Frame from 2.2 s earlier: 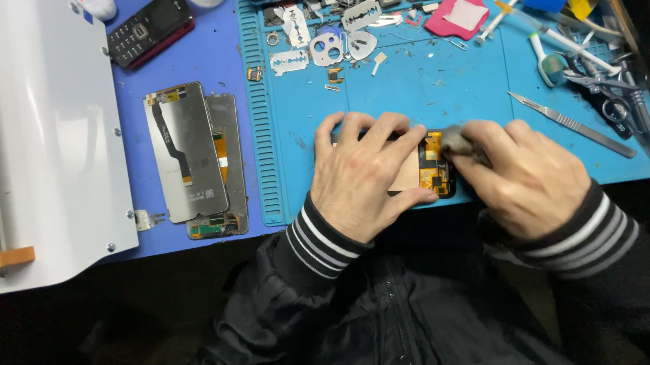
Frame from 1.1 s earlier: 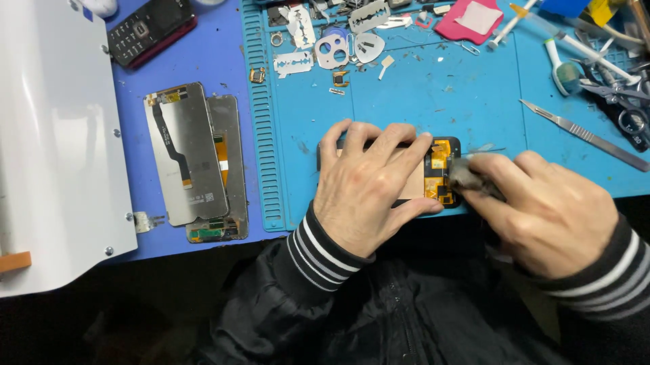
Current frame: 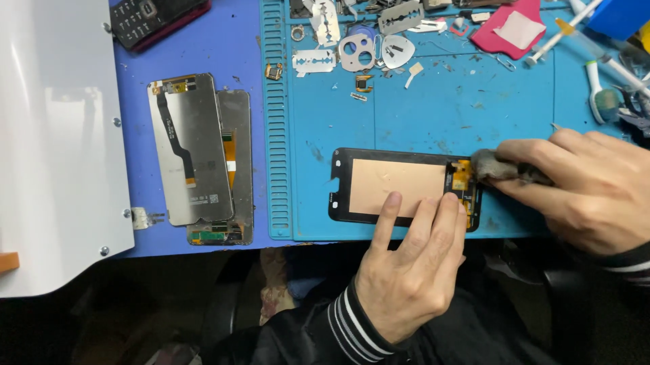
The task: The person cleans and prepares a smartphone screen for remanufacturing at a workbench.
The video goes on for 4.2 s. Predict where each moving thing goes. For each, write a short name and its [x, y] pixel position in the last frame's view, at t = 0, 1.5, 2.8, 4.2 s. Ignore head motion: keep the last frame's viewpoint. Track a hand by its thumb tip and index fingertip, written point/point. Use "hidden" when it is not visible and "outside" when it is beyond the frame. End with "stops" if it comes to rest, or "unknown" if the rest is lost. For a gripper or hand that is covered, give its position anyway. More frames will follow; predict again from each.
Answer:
gray cleaning rag: [498, 167] [424, 146] [365, 151] [369, 158]
left hand: [456, 249]/[456, 206] [450, 251]/[451, 216] [457, 257]/[456, 222] [456, 255]/[455, 226]
right hand: [521, 195]/[490, 170] [459, 162]/[402, 161] [405, 171]/[359, 159] [447, 183]/[396, 169]

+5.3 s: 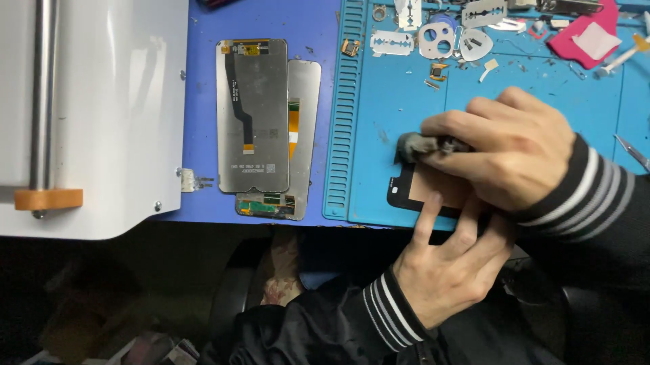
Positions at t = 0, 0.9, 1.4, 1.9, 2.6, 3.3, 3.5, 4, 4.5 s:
black smartphone screen with copper backing: [457, 188] [472, 181] [467, 178] [460, 181] [447, 177] [475, 174] [482, 178] [495, 201] [484, 179]
gray cleaning rag: [425, 147] [503, 156] [512, 167] [487, 159] [420, 172] [608, 174] [648, 174] outside outside
left hand: [502, 248]/[505, 220] [505, 250]/[505, 222] [499, 249]/[507, 215] [496, 250]/[509, 213] [490, 261]/[499, 225] [510, 251]/[539, 206] [519, 278]/[550, 221] [510, 242]/[514, 154] [519, 128]/[510, 108]
right hand: [496, 175]/[453, 159] [513, 183]/[476, 160] [521, 187]/[483, 168] [507, 182]/[475, 163] [449, 192]/[427, 164] unknown

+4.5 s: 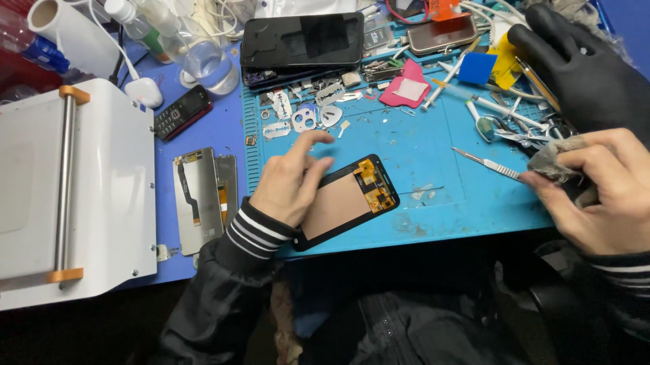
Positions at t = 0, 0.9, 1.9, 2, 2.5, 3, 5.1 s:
black smartphone screen with copper backing: [340, 203] [368, 193] [377, 181] stops
gray cleaning rag: [557, 162] [567, 33] stops
left hand: [335, 163]/[332, 153] [344, 206]/[337, 169] [405, 278]/[373, 200] [408, 300]/[402, 214] [393, 344]/[430, 262] [415, 320]/[395, 308] unknown
right hand: [531, 178]/[558, 169] [391, 217]/[387, 193] [381, 296]/[370, 195] [387, 310]/[381, 259] [371, 279]/[386, 282] [409, 255]/[408, 271] unknown

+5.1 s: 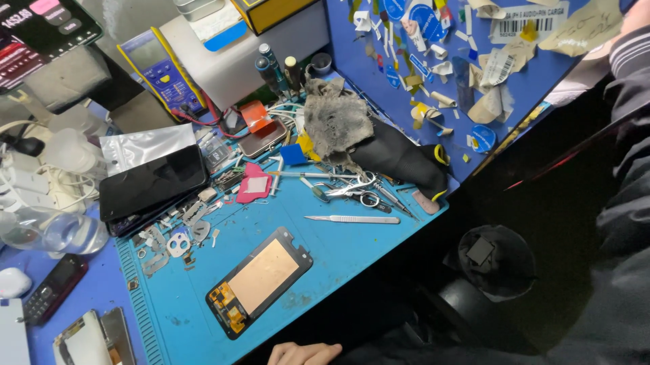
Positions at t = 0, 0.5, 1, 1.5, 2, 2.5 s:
roll of masking tape: hidden hidden hidden [382, 331] [367, 340] [362, 311]

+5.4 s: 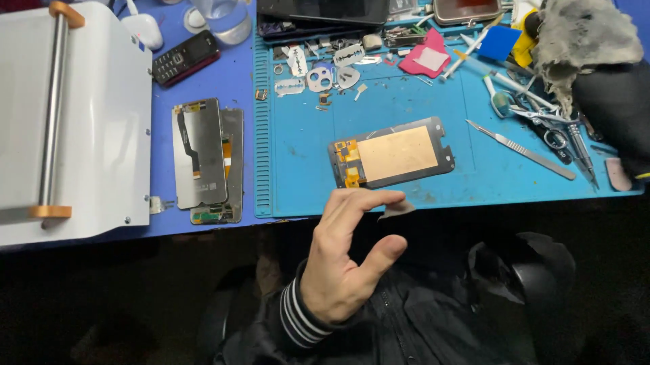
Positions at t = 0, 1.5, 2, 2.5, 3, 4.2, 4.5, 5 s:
black smartphone screen with copper backing: [392, 155] [373, 162] [372, 161] [381, 157] [373, 174] [369, 176] [368, 181] [363, 179]
small piece of masking tape: [397, 209] [386, 163] [381, 163] [382, 179] stops
orange striped pen: hidden hidden hidden hidden hidden hidden [474, 149] [439, 150]
left hand: [403, 240]/[394, 195] [400, 205]/[372, 161] [398, 201]/[367, 161] [394, 195]/[373, 142] [383, 205]/[373, 137] [357, 195]/[351, 167] [373, 213]/[370, 189] [364, 208]/[367, 187]

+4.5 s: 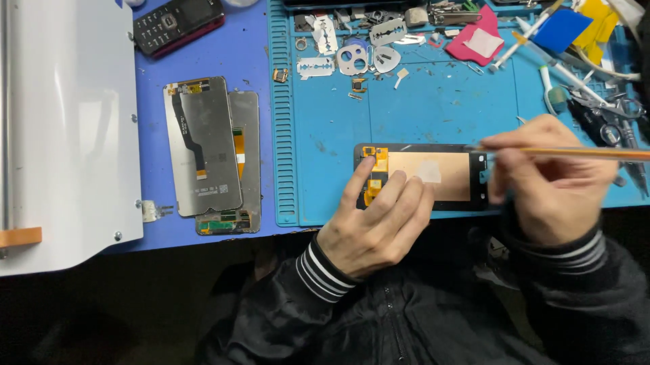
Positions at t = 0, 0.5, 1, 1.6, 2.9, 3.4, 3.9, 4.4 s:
orange striped pen: [569, 152] [514, 145] [505, 146] [511, 143] [516, 151] [511, 153] [514, 147] [511, 147]
left hand: [424, 215]/[425, 187] [414, 209]/[420, 185] stops
right hand: [520, 142]/[506, 138] [444, 159]/[461, 155] [438, 163]/[456, 158] [445, 158]/[464, 155] [452, 158]/[474, 157] [440, 171]/[454, 165] [448, 167]/[464, 163] [447, 166]/[464, 161]

